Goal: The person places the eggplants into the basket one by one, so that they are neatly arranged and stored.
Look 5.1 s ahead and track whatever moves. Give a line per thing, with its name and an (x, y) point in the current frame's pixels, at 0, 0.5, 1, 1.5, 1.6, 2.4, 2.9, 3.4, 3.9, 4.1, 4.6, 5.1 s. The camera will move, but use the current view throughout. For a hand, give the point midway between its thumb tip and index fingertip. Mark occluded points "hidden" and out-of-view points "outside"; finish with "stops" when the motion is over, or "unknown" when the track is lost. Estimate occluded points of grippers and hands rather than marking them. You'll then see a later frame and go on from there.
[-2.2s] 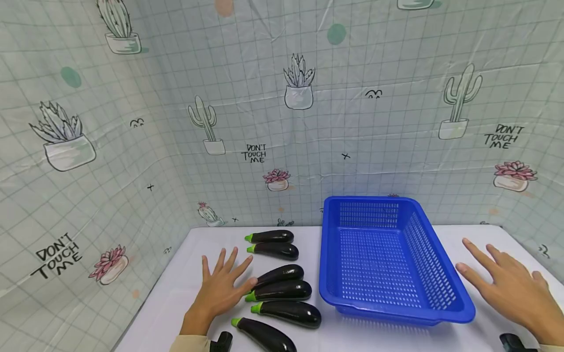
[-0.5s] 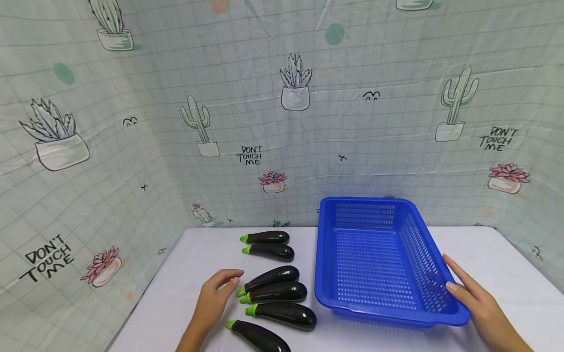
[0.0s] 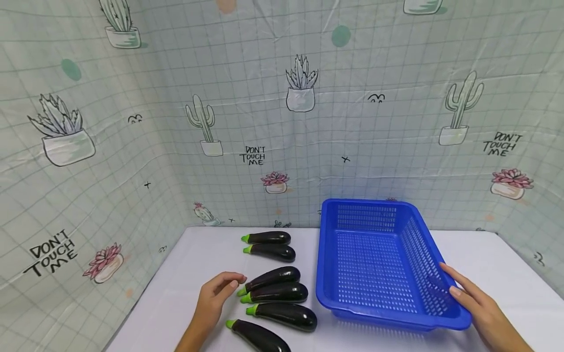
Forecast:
dark purple eggplant with green stem: (261, 338) (261, 338) (261, 338) (261, 338) (261, 338) (261, 337) (258, 331) (253, 310) (248, 289) (248, 286) (250, 285) (252, 280)
left hand: (244, 276) (250, 287) (255, 298) (257, 311) (256, 316) (256, 326) (253, 319) (246, 302) (242, 289) (242, 287) (241, 286) (242, 282)

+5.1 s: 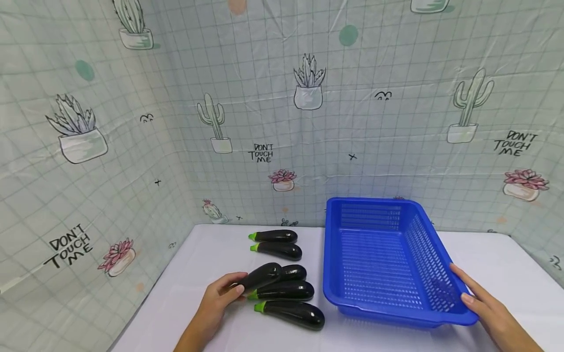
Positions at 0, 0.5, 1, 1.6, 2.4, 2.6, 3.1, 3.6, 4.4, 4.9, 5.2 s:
dark purple eggplant with green stem: (259, 277) (265, 264) (282, 260) (285, 250) (296, 245) (298, 243) (310, 241) (316, 239) (330, 232) (340, 233) (341, 226)
left hand: (249, 279) (254, 268) (269, 264) (273, 254) (283, 249) (286, 248) (297, 245) (305, 241) (319, 233) (329, 233) (331, 228)

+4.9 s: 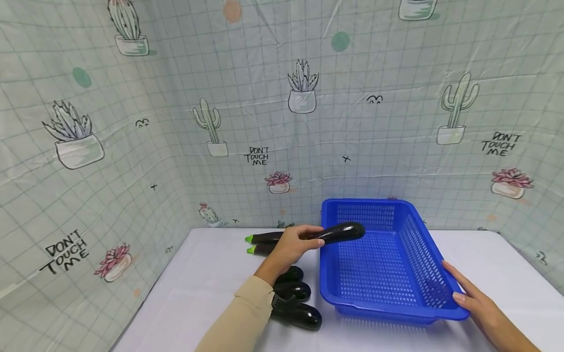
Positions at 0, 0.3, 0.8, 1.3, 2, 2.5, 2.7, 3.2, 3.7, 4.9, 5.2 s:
dark purple eggplant with green stem: (336, 234) (336, 227) (346, 227) (351, 215) (355, 212) (357, 220) (358, 220) (356, 215) (362, 218) (366, 222) (367, 221)
left hand: (325, 234) (327, 229) (335, 229) (339, 219) (342, 216) (346, 220) (347, 221) (346, 214) (353, 216) stops

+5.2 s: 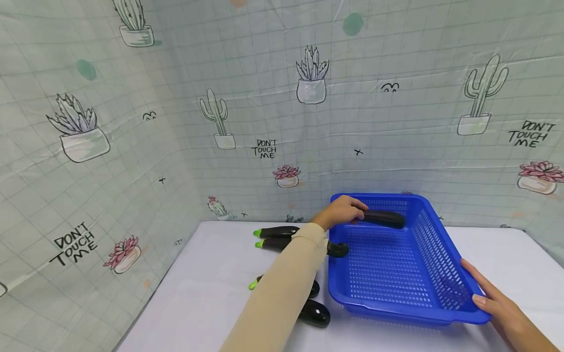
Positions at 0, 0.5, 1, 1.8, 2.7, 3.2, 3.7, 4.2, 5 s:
left hand: (366, 212) (371, 208) (371, 211) (375, 218) (369, 217) (376, 208) (352, 203) (327, 222) (309, 260)

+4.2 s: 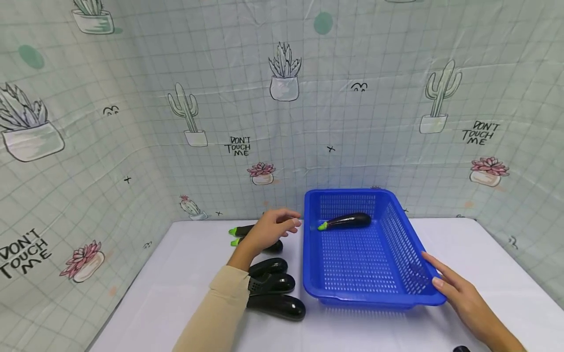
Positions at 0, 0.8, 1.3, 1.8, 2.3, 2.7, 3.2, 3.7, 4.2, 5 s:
left hand: (301, 217) (284, 256) (273, 268) (264, 274) (264, 284) (266, 293) (267, 295) stops

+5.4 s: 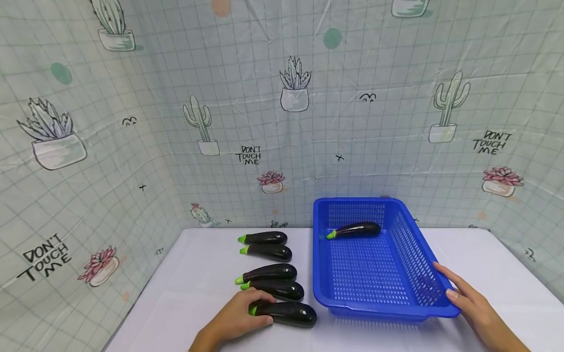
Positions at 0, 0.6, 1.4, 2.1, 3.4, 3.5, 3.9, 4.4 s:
dark purple eggplant with green stem: (286, 313) (283, 304) (277, 294) (272, 285) (279, 256) (281, 249) (286, 241) (290, 230)
left hand: (277, 307) (275, 302) (270, 294) (265, 288) (271, 259) (273, 255) (278, 247) (282, 238)

